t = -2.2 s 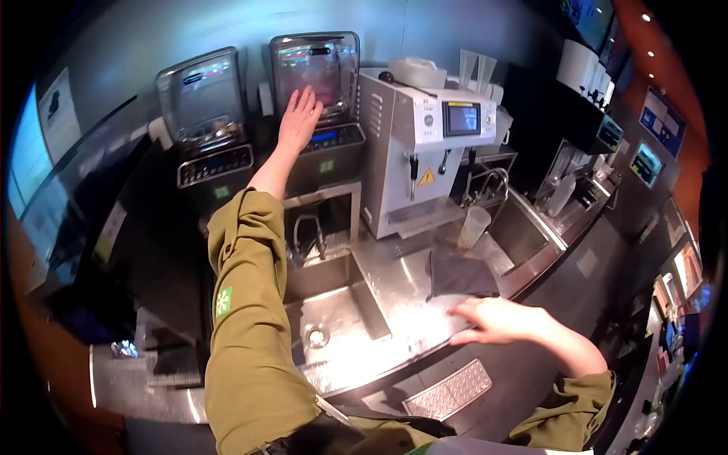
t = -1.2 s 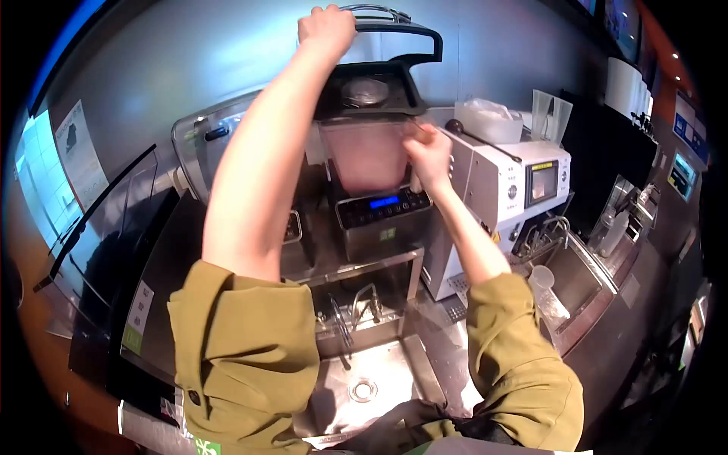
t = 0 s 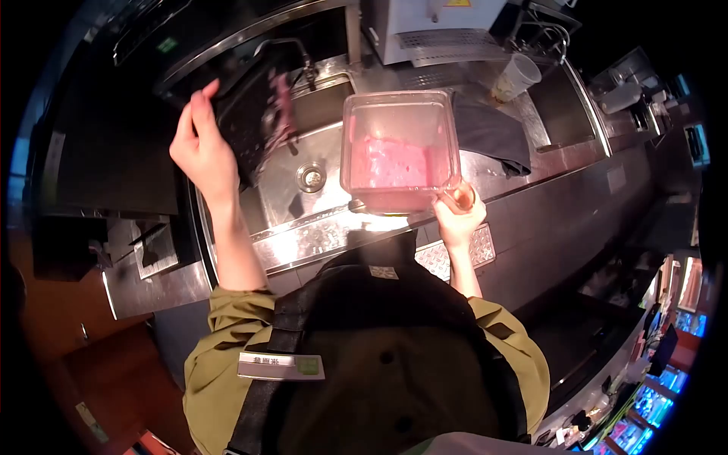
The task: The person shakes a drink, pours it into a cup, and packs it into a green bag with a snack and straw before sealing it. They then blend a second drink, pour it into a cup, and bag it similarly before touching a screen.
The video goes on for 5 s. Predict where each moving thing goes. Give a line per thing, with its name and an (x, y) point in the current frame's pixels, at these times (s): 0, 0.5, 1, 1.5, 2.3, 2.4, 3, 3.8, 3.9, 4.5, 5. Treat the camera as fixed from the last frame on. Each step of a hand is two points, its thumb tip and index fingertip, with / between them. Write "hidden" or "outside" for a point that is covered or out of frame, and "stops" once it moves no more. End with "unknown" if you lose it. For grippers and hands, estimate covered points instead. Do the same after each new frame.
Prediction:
clear blender jar: (399, 150) (570, 170) (608, 191) (469, 143) (306, 122) (304, 123) (298, 117) (289, 125) (305, 125) (265, 157) (293, 155)
black blender jar lid: (257, 119) (335, 153) stops
clear plastic drink cup: (515, 77) (515, 77) (545, 80) (371, 121) (267, 153) (269, 153) (267, 152) (271, 154) (266, 156) (168, 200) (178, 174)
curved metal faucet spout: (284, 48) (284, 48) (284, 48) (284, 48) (284, 48) (284, 48) (284, 48) (284, 48) (284, 48) (284, 48) (249, 77)
left hand: (204, 96)/(217, 84) (414, 121)/(403, 109) (545, 102)/(528, 66) (395, 148)/(400, 108) (295, 167)/(262, 142) (295, 167)/(262, 142) (296, 163)/(259, 139) (302, 169)/(263, 143) (296, 170)/(257, 145) (205, 207)/(162, 203) (215, 188)/(172, 180)
right hand: (436, 197)/(447, 188) (580, 210)/(584, 208) (605, 227)/(609, 229) (518, 161)/(529, 160) (318, 109)/(308, 98) (315, 108)/(305, 97) (308, 102)/(301, 91) (311, 116)/(303, 103) (329, 110)/(328, 96) (285, 151)/(289, 158) (288, 106)/(277, 92)

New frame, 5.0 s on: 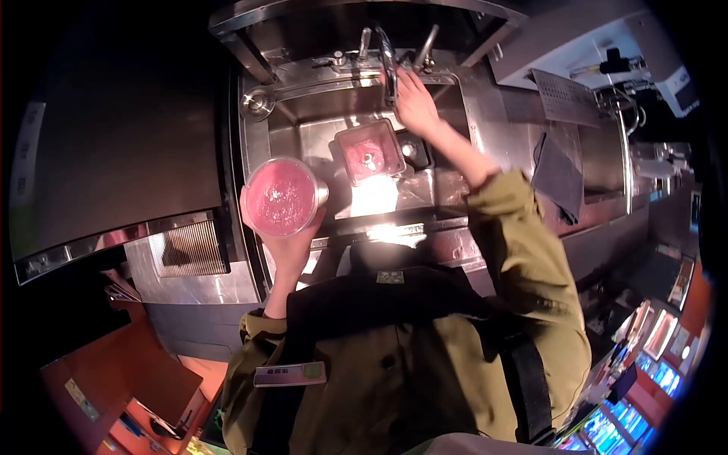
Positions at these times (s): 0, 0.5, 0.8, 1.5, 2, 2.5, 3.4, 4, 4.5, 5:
clear plastic drink cup: (282, 198) (395, 256) (534, 400) outside outside outside stops
curved metal faucet spout: (387, 59) (459, 93) hidden hidden hidden hidden hidden hidden hidden hidden
left hand: (322, 212)/(246, 187) (401, 262)/(343, 209) (512, 376)/(544, 368) outside outside outside outside outside outside outside
right hand: (399, 101)/(390, 79) (503, 177)/(507, 157) (481, 379)/(492, 378) outside outside outside outside outside outside outside

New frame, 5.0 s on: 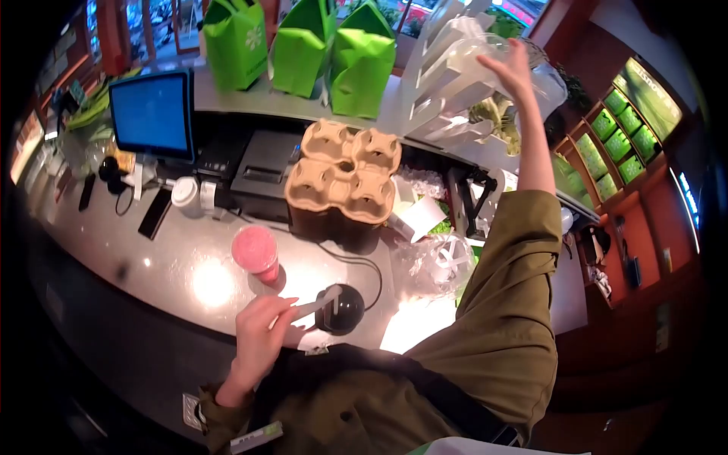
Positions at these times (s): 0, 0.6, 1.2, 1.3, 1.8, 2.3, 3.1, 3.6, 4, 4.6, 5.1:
round white paper liner: (312, 306) (262, 241) (260, 248) (261, 248) (259, 251) (255, 248) hidden hidden hidden (255, 240) (255, 240)
clear plastic cup lid: (475, 57) (247, 233) (242, 242) (241, 244) (248, 247) (247, 246) hidden hidden hidden (255, 234) (255, 234)
green bag with black handles: hidden hidden hidden hidden hidden hidden hidden (309, 343) (308, 350) (298, 388) (291, 415)
left hand: (293, 310)/(291, 299) (226, 251)/(230, 259) (222, 251)/(232, 254) (223, 251)/(232, 254) (226, 250)/(230, 246) (223, 246)/(227, 230) (225, 338)/(213, 323) (235, 402)/(234, 393) (283, 402)/(287, 393) (283, 421)/(269, 405) (270, 430)/(269, 423)
right hand: (481, 55)/(512, 37) (259, 266)/(232, 201) (248, 261)/(223, 226) (247, 268)/(221, 228) (254, 269)/(223, 231) (244, 271)/(219, 224) (352, 352)/(360, 344) (340, 335)/(348, 327) (333, 355)/(336, 355) (331, 350)/(328, 345) (298, 369)/(299, 364)

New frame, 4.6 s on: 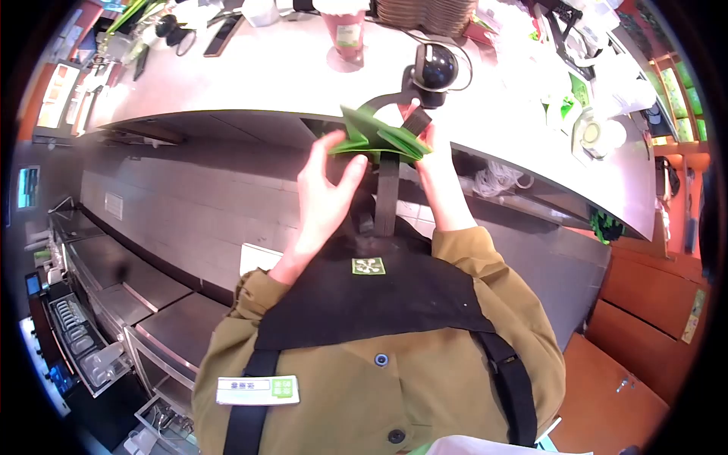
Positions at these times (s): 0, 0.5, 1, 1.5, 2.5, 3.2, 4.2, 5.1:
clear plastic drink cup: (345, 30) (345, 30) (345, 30) (345, 30) (341, 16) outside outside hidden
round white paper liner: (341, 5) (341, 5) (341, 5) (341, 5) outside outside outside hidden
clear plastic cup lid: (341, 3) (341, 3) (341, 3) (341, 3) outside outside outside hidden
green bag with black handles: (380, 136) (364, 174) (291, 181) (420, 169) (200, 161) outside outside outside
left hand: (356, 160)/(342, 138) (334, 191)/(334, 189) (280, 204)/(277, 182) (372, 187)/(384, 177) (170, 197)/(170, 162) outside outside outside
right hand: (421, 107)/(418, 102) (384, 107)/(385, 104) (303, 223)/(296, 223) (349, 197)/(352, 192) (288, 22)/(299, 7) outside outside outside

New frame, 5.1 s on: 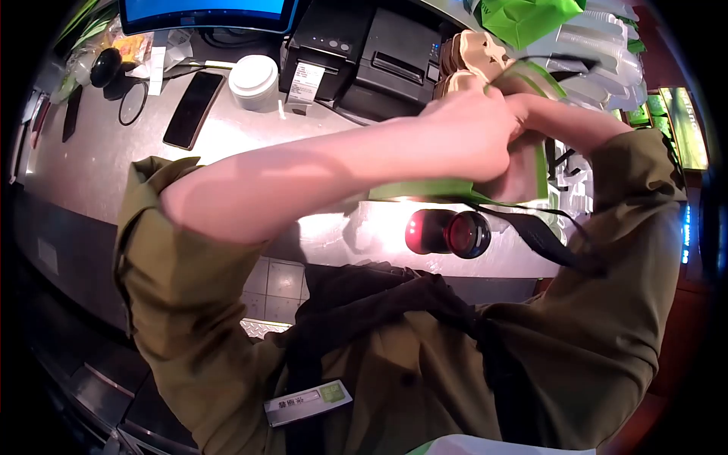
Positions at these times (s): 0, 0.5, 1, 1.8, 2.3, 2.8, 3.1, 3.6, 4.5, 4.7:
clear plastic drink cup: hidden hidden (444, 194) (446, 175) stops
clear plastic cup lid: hidden hidden (446, 195) (449, 175) stops
green bag with black handles: (489, 154) (494, 149) (478, 213) (420, 162) (378, 181) (392, 170) (405, 140) (451, 148) (432, 141) (431, 139)
left hand: (495, 141)/(484, 136) (485, 165)/(474, 111) (445, 234)/(488, 143) (471, 170)/(477, 135) (379, 116)/(366, 99) (402, 111)/(394, 111) (436, 110)/(426, 111) (445, 115)/(443, 112) (452, 239)/(457, 170) (441, 221)/(448, 170)
right hand: (487, 160)/(460, 151) (471, 189)/(440, 155) (470, 184)/(443, 162) (653, 127)/(653, 108) (627, 38)/(630, 41) unknown

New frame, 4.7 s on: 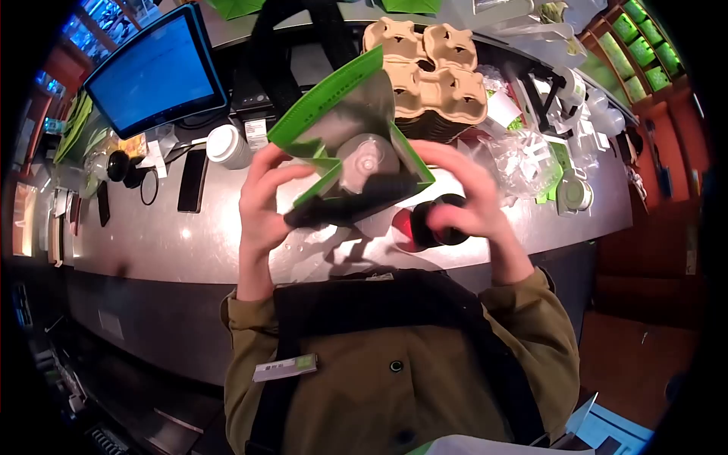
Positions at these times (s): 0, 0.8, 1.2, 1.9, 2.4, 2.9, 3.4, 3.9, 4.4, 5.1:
green bag with black handles: (347, 142) (348, 162) (344, 181) (345, 179) (345, 179) (345, 179) (345, 179) (345, 179) (345, 179) (359, 156)
white printed receipt: (503, 109) (503, 109) (503, 109) (557, 127) (558, 114) (576, 134) (575, 139) (593, 146) (505, 203) (367, 216)
white and green sticker: hidden hidden hidden hidden (589, 101) (598, 113) (600, 110) (634, 116) (536, 167) (348, 194)
left hand: (325, 214)/(307, 169) (294, 147)/(298, 128) (311, 164)/(306, 129) (557, 226)/(549, 175) (581, 119)/(579, 114) (598, 129)/(597, 125) (598, 129)/(603, 125) (612, 153)/(606, 104) (522, 207)/(508, 185) (347, 224)/(324, 209)
right hand: (439, 186)/(429, 153) (385, 139)/(380, 121) (366, 164)/(377, 139) (588, 157)/(585, 146) (580, 117)/(586, 113) (606, 177)/(608, 166) (612, 125)/(609, 122) (632, 160)/(631, 124) (550, 240)/(538, 192) (355, 167)/(355, 138)

